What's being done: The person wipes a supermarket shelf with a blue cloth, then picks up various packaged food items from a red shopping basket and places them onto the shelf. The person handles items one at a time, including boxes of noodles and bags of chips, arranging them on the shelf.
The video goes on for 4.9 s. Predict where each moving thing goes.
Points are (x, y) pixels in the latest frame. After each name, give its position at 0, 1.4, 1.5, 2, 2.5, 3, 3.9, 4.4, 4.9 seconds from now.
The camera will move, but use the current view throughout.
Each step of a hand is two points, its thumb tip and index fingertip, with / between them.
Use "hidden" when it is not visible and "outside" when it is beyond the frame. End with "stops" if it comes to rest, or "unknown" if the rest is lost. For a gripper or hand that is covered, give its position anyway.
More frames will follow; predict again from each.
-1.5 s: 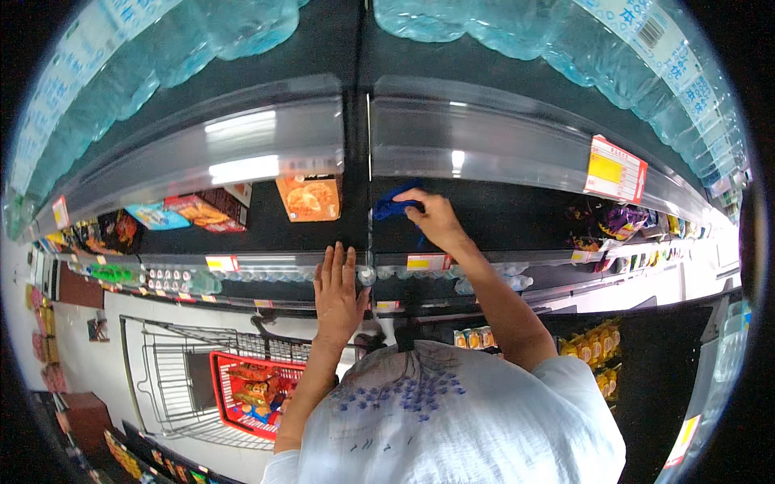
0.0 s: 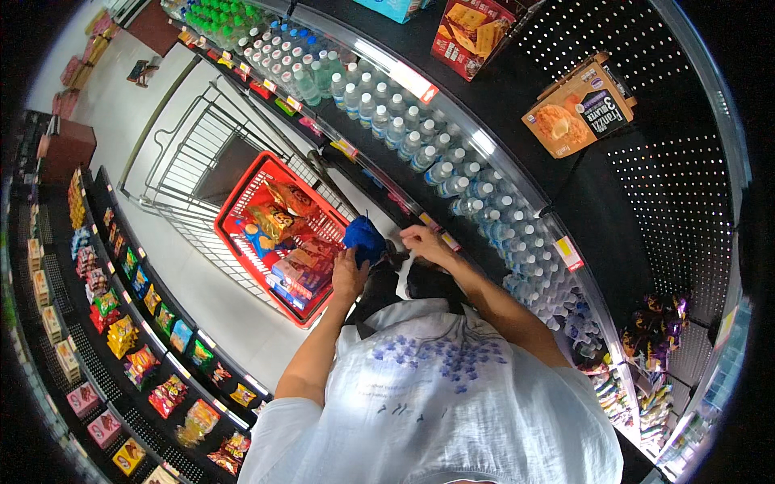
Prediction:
blue and white wafer roll box: (298, 278) (280, 250) (293, 253) (406, 221) (627, 225) (601, 194) (602, 185) (639, 186) (639, 186)
left hand: (366, 262)/(354, 245) (298, 263)/(286, 268) (285, 264)/(273, 268) (331, 214)/(325, 192) (586, 202)/(589, 151) (591, 169)/(591, 158) (565, 204)/(574, 183) (289, 283)/(262, 281) (294, 291)/(271, 295)
right hand: (404, 242)/(401, 234) (459, 259)/(458, 255) (459, 255)/(458, 249) (465, 249)/(488, 192) (605, 251)/(607, 236) (623, 208)/(623, 203) (617, 216)/(624, 212) (587, 236)/(596, 223) (534, 235)/(541, 219)

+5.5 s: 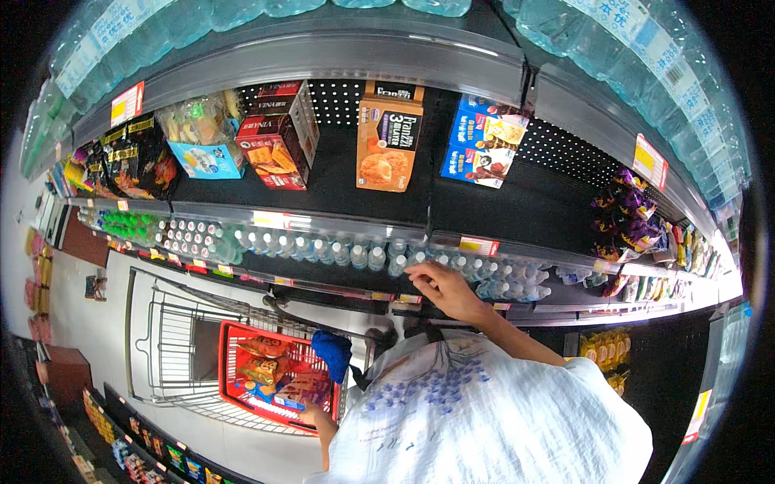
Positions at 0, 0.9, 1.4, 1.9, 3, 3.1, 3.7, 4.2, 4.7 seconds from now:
blue and white wafer roll box: (303, 390) (374, 265) (489, 190) (489, 162) (485, 171) stops
left hand: (304, 398)/(302, 411) (324, 275)/(308, 257) (466, 201)/(450, 170) (465, 170)/(444, 143) (375, 176)/(345, 145) (370, 170)/(344, 140) (370, 162)/(360, 134) (365, 161)/(354, 137) (358, 158)/(351, 135)
right hand: (417, 282)/(411, 270) (420, 298)/(417, 252) (516, 201)/(512, 190) (509, 173)/(513, 172) (423, 166)/(434, 147) (410, 159)/(423, 145) (398, 156)/(417, 137) (391, 155)/(414, 138) (385, 153)/(407, 137)

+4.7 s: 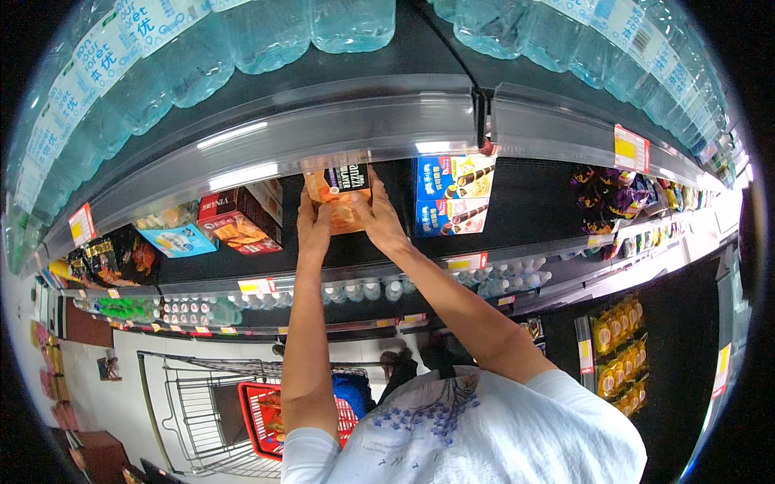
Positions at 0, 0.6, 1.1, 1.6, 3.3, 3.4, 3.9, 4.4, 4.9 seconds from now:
purple chip bag: (612, 202) (612, 202) (616, 203) (620, 210) (322, 447) (330, 442) stops
left hand: (325, 204)/(313, 180) (360, 262)/(343, 234) (439, 274)/(439, 250) (441, 281)/(440, 259) (333, 451)/(337, 455) (337, 446)/(340, 451) (348, 443)/(330, 454) (323, 415)/(310, 417) (318, 378)/(318, 379)
right hand: (351, 195)/(369, 169) (500, 231)/(504, 208) (632, 196)/(629, 181) (638, 201)/(640, 198) (405, 351)/(395, 346) (413, 347)/(405, 340) (448, 325)/(442, 318) (520, 269)/(519, 259) (624, 173)/(625, 155)

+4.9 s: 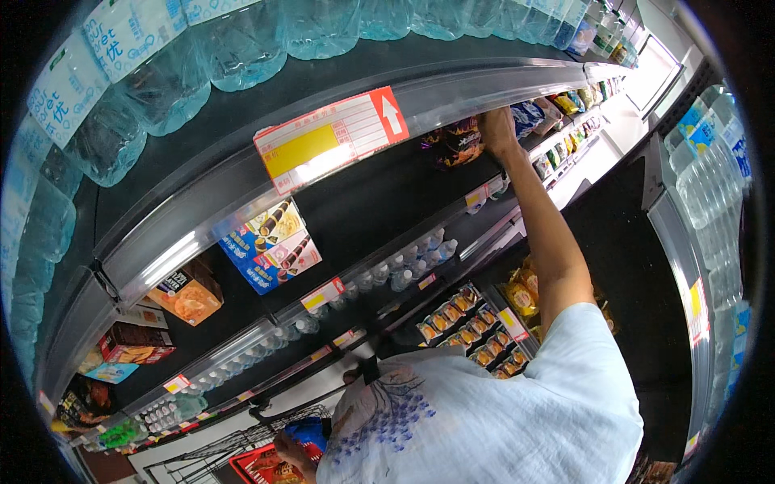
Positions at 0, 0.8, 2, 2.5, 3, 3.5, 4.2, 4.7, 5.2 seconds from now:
purple chip bag: (460, 142) (384, 240) outside (309, 477) stops
purple chip bag: hidden (436, 132) (436, 132) (436, 132) (436, 132) (436, 132) (449, 140) (457, 144) (325, 340)
left hand: (281, 432)/(282, 431) (278, 398)/(268, 389) outside (334, 461)/(339, 462) (335, 461)/(336, 463) (278, 445)/(275, 446) (270, 417)/(281, 421) (267, 402)/(279, 405) (316, 392)/(278, 373)
right hand: (483, 108)/(475, 88) (427, 197)/(428, 190) (303, 412)/(295, 410) (322, 390)/(315, 388) (337, 361)/(330, 355) (396, 215)/(387, 199) (461, 99)/(458, 91) (477, 110)/(476, 101) (352, 297)/(351, 292)

